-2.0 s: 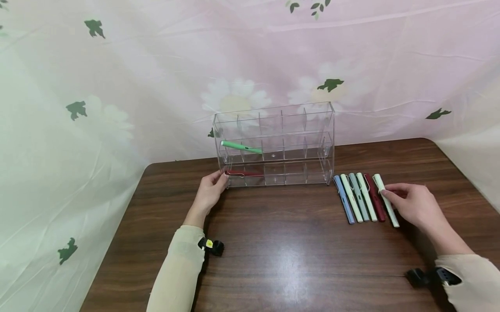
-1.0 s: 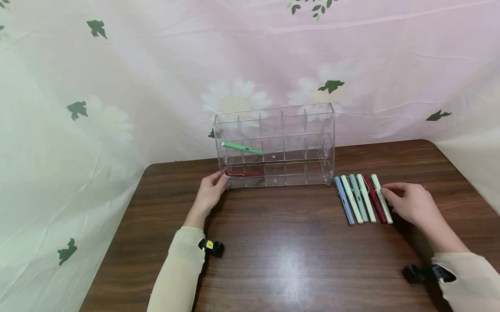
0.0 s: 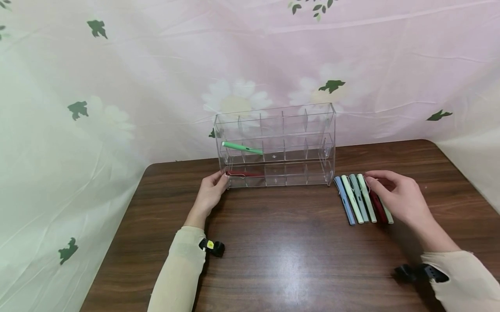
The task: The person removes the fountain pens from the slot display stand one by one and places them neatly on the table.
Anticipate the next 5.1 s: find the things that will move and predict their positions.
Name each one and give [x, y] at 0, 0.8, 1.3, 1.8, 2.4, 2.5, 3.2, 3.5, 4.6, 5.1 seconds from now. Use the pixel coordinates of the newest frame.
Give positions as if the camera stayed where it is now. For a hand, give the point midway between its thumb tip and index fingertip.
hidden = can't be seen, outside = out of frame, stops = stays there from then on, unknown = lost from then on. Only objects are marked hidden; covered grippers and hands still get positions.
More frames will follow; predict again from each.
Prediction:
right hand: [374, 178] [343, 169] [314, 169] [291, 171] [268, 172] [265, 173] [249, 173] [245, 174] [243, 172] [247, 168]

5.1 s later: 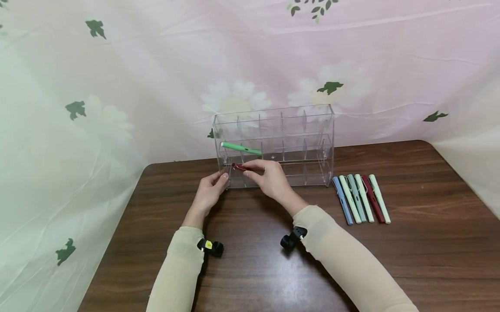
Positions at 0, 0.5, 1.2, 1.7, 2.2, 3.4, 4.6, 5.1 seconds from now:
dark red fountain pen: [247, 169] [251, 162] [261, 157] [277, 162] [293, 161] [331, 174] [375, 186] [387, 194]
right hand: [246, 169] [250, 162] [263, 158] [277, 157] [295, 157] [335, 167] [380, 177] [391, 184]

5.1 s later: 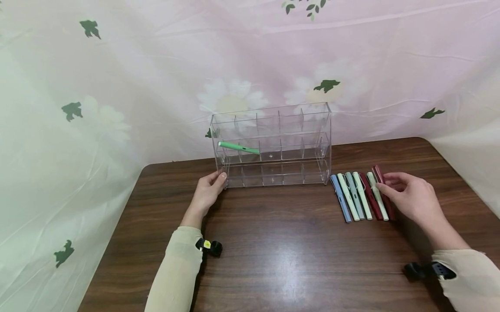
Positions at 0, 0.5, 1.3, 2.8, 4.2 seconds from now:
right hand: [388, 182] [395, 186] [394, 185] [353, 168] [295, 163]

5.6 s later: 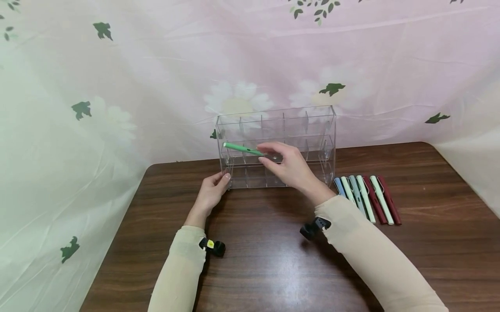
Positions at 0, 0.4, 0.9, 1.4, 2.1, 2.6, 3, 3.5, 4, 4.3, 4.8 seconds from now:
bright green fountain pen: [244, 149] [244, 149] [244, 149] [243, 149] [243, 149] [245, 143] [247, 140] [253, 133] [267, 133] [277, 135] [300, 138]
right hand: [262, 153] [253, 150] [245, 147] [243, 148] [242, 148] [243, 141] [245, 136] [251, 129] [267, 129] [279, 130] [302, 133]

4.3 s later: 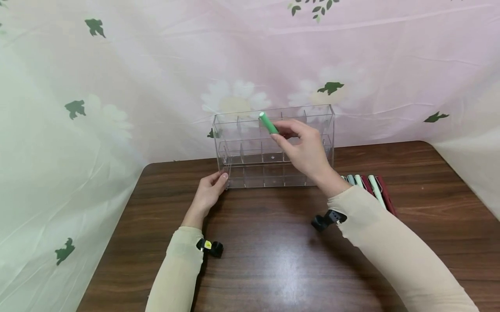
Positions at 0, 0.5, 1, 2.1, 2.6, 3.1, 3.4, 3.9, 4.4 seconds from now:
bright green fountain pen: [275, 134] [298, 138] [314, 144] [350, 165] [363, 180] [386, 188] [395, 193] [401, 200] [395, 199]
right hand: [276, 130] [300, 133] [316, 139] [357, 161] [368, 172] [392, 179] [401, 185] [409, 190] [405, 191]

